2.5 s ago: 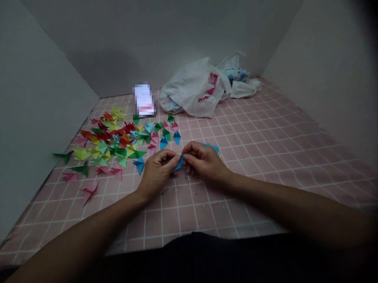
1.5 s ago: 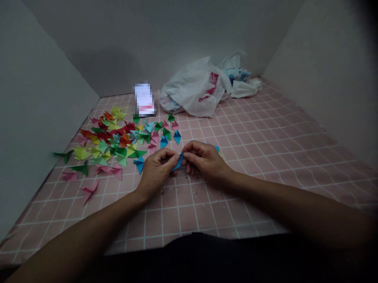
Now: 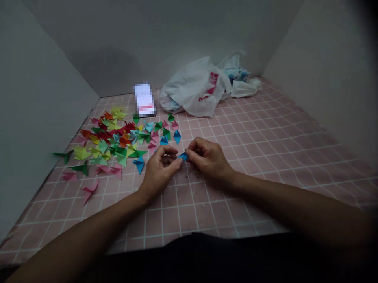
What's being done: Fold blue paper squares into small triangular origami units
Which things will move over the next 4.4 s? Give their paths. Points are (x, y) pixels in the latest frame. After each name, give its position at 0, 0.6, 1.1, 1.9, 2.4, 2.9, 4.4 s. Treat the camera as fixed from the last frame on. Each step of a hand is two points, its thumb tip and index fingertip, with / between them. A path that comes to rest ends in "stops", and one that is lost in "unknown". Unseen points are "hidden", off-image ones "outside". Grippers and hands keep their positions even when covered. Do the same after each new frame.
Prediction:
left hand: (183, 159)/(176, 154) (178, 160)/(175, 153) (176, 161)/(175, 154) (178, 156)/(172, 145) (178, 159)/(177, 149) (175, 153)/(174, 155) (174, 158)/(176, 159)
right hand: (186, 151)/(190, 156) (186, 156)/(187, 159) (184, 160)/(183, 167) (180, 154)/(183, 157) (179, 156)/(184, 162) (180, 157)/(185, 159) (183, 152)/(185, 155)

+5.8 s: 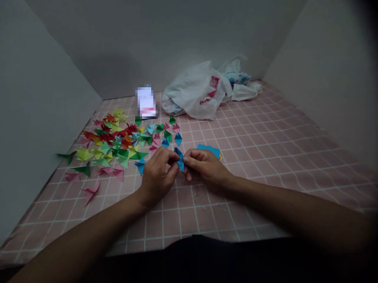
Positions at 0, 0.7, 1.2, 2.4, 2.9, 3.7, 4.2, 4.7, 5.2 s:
folded blue origami paper: (180, 160) (179, 160) (180, 156) (183, 166) (184, 163) (186, 155) stops
left hand: (172, 160)/(178, 163) (172, 161)/(177, 164) (175, 158)/(176, 155) (183, 162)/(176, 152) (188, 165)/(183, 170) (185, 159)/(181, 166) (187, 158)/(182, 165) (187, 159)/(179, 167) (184, 158)/(179, 164)
right hand: (178, 158)/(186, 168) (178, 160)/(185, 168) (179, 158)/(188, 166) (180, 158)/(186, 161) (183, 155)/(189, 159) (189, 147)/(194, 153) (185, 152)/(192, 160) (186, 150)/(193, 158) (185, 149)/(193, 156)

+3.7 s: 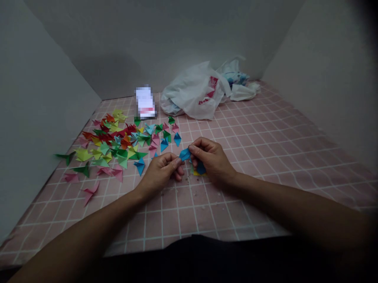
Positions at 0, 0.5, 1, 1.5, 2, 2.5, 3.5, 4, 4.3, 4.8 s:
left hand: (184, 159)/(180, 166) (185, 158)/(181, 164) (186, 158)/(178, 167) (183, 158)/(178, 164) (184, 156)/(180, 163) (181, 158)/(175, 169) (180, 155)/(171, 168) (180, 157)/(177, 163) (182, 157)/(175, 171) (179, 153)/(175, 163)
right hand: (187, 146)/(193, 153) (184, 152)/(190, 159) (184, 150)/(192, 157) (184, 148)/(191, 155) (181, 152)/(188, 158) (180, 153)/(186, 162) (182, 153)/(187, 161) (183, 151)/(188, 159) (182, 156)/(187, 165) (186, 144)/(190, 153)

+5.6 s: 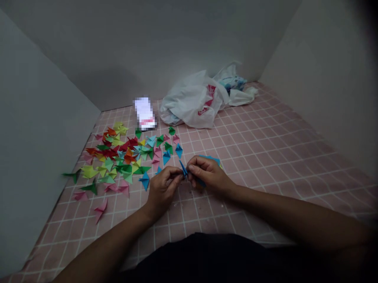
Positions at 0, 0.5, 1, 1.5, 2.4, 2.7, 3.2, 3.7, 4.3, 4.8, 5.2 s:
left hand: (181, 175)/(182, 176) (180, 172)/(179, 175) (183, 175)/(176, 169) (183, 175)/(175, 169) (184, 176)/(177, 170) (183, 176)/(176, 169) (184, 177)/(178, 170) (183, 178)/(181, 171) stops
right hand: (186, 167)/(190, 172) (185, 172)/(186, 167) (184, 174)/(187, 168) (185, 174)/(185, 168) (185, 173)/(183, 169) (186, 173)/(182, 167) (187, 171)/(183, 166) (187, 170)/(184, 167) (186, 171)/(184, 166) (187, 168)/(188, 170) (186, 172)/(187, 172)

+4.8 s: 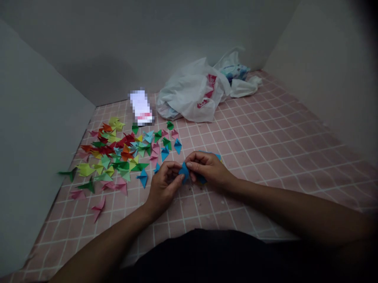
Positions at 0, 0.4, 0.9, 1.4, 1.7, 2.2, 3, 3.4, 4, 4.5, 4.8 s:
folded blue origami paper: (185, 172) (185, 172) (183, 169) (183, 170) (184, 171) (182, 173) (178, 168) (179, 170) (184, 166) stops
left hand: (184, 175)/(180, 169) (183, 176)/(181, 169) (183, 174)/(179, 166) (184, 174)/(179, 166) (184, 173)/(179, 169) (180, 170)/(177, 170) (179, 169)/(176, 168) (178, 169)/(175, 167) (179, 171)/(176, 169) (178, 170)/(183, 172) (182, 174)/(177, 173)
right hand: (186, 165)/(187, 167) (185, 168)/(186, 169) (185, 166)/(187, 171) (184, 167)/(186, 169) (184, 168)/(186, 171) (183, 169)/(186, 169) (182, 177)/(182, 173) (182, 180)/(182, 174) (185, 169)/(187, 168) (185, 170)/(189, 173) (185, 171)/(186, 178)

